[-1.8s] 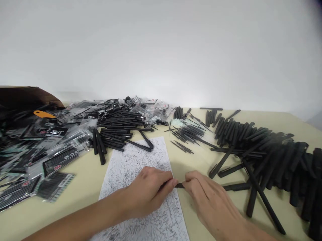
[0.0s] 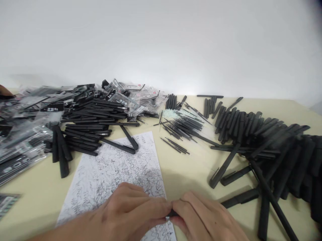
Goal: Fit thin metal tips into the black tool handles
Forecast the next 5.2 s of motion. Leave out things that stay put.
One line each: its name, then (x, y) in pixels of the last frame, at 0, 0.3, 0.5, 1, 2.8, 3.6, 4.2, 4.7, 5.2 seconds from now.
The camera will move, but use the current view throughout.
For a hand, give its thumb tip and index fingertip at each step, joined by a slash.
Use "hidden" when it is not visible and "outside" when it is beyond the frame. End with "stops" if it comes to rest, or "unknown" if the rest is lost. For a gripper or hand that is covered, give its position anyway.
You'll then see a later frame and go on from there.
black pen with cap: (171, 212) (172, 211) (173, 212) (171, 203) (143, 193) (134, 182) (125, 173) (130, 175) (132, 177)
black pen rear barrel: (175, 213) (176, 209) (176, 207) (177, 202) hidden hidden hidden hidden hidden
thin pen refill: hidden hidden hidden hidden (164, 193) (172, 181) (178, 154) (172, 166) (172, 166)
left hand: (162, 216)/(178, 210) (157, 219)/(172, 209) (153, 221)/(172, 212) (154, 205)/(173, 195) (155, 188)/(154, 202) (154, 178)/(143, 187) (146, 162)/(143, 174) (150, 170)/(146, 178) (153, 173)/(148, 182)

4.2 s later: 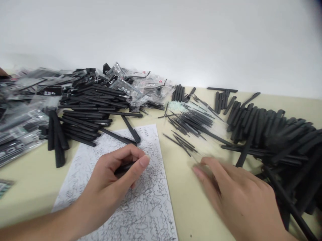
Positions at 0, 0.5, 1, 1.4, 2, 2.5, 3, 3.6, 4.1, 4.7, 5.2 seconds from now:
black pen with cap: (124, 169) (130, 172) (132, 174) (136, 176) (134, 173) (127, 165) (133, 170) (141, 189) (132, 173) (139, 183) (135, 179)
black pen rear barrel: hidden hidden hidden hidden hidden (217, 180) (225, 183) (214, 177) (206, 171) (209, 176) (213, 180)
thin pen refill: (187, 152) (180, 166) stops
thin pen refill: (180, 145) (181, 147) (183, 149) (184, 152) (183, 155) (179, 161) (183, 168) (174, 194) (170, 164) (172, 185) (171, 176)
left hand: (149, 158)/(144, 171) (152, 167)/(147, 175) (155, 172)/(149, 180) (158, 175)/(152, 183) (155, 170)/(157, 169) (147, 156)/(152, 152) (155, 169)/(161, 168) (162, 194)/(167, 195) (155, 171)/(156, 169) (160, 186)/(163, 188) (158, 181)/(160, 182)
right hand: (201, 169)/(206, 169) (209, 166)/(205, 161) (209, 164)/(209, 166) (207, 166)/(210, 169) (212, 168)/(212, 170) (215, 171)/(211, 170) (217, 170)/(212, 171) (196, 197)/(196, 201) (203, 175)/(192, 169) (204, 194)/(188, 184) (208, 183)/(198, 174)

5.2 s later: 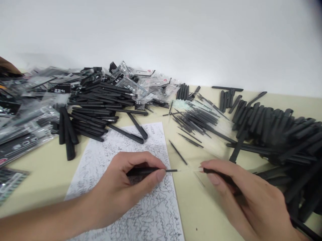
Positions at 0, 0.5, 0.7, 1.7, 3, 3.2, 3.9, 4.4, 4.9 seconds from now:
black pen with cap: (143, 172) (149, 183) (150, 188) outside outside outside hidden hidden outside
black pen rear barrel: (219, 175) (193, 192) (186, 193) outside hidden hidden hidden hidden hidden
thin pen refill: (177, 171) (176, 189) (174, 192) hidden hidden hidden hidden hidden hidden
left hand: (164, 175)/(166, 176) (165, 189)/(171, 182) (165, 194)/(170, 191) outside unknown
right hand: (215, 177)/(204, 169) (203, 213)/(188, 192) (202, 206)/(185, 192) outside unknown

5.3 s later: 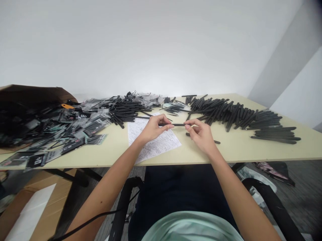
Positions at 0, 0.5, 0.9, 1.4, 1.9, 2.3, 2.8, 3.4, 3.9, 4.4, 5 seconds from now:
black pen with cap: (174, 125) (173, 126) (174, 128) (171, 133) (219, 123) (262, 107) hidden hidden hidden hidden hidden
black pen rear barrel: (180, 125) (180, 128) (180, 128) (177, 135) (223, 128) (266, 111) hidden hidden hidden hidden hidden
black pen with cap: (143, 117) (143, 117) (143, 117) (148, 118) (149, 118) (150, 120) (156, 124) (157, 117) (160, 118) (164, 119) (166, 126)
black pen with cap: (216, 142) (216, 142) (216, 142) (216, 142) (216, 142) (216, 142) (216, 142) (194, 131) (196, 124) (208, 129) (208, 129)
left hand: (175, 126)/(169, 125) (175, 129)/(169, 127) (171, 132)/(168, 126) (148, 121)/(146, 117) (149, 122)/(147, 116) (151, 123)/(152, 119) (156, 125)/(156, 125) (159, 118)/(159, 118) (164, 118)/(166, 119) (169, 123)/(169, 121) (172, 130)/(171, 127)
right hand: (185, 125)/(185, 125) (186, 125)/(187, 137) (186, 125)/(187, 135) (183, 137)/(183, 139) (228, 133)/(226, 133) (272, 116)/(272, 118) (235, 119)/(241, 118) (201, 131)/(200, 133) (195, 124)/(196, 123) (171, 123)/(169, 122) (173, 129)/(168, 130)

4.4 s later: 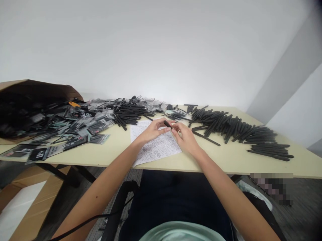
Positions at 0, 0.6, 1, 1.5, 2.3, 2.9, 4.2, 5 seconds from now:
black pen with cap: (169, 125) (170, 133) (169, 134) (170, 133) (174, 133) (172, 135) stops
left hand: (172, 129)/(172, 127) (174, 137)/(173, 134) (174, 139)/(172, 137) (173, 136)/(171, 135) (170, 131)/(172, 132) (172, 135)/(171, 136) (172, 133)/(167, 138) (172, 134)/(165, 141)
right hand: (173, 130)/(171, 128) (175, 136)/(170, 136) (175, 138)/(173, 142) (174, 136)/(170, 136) (177, 136)/(176, 137) (175, 137)/(175, 138) (174, 137)/(174, 139) (173, 138)/(172, 139)

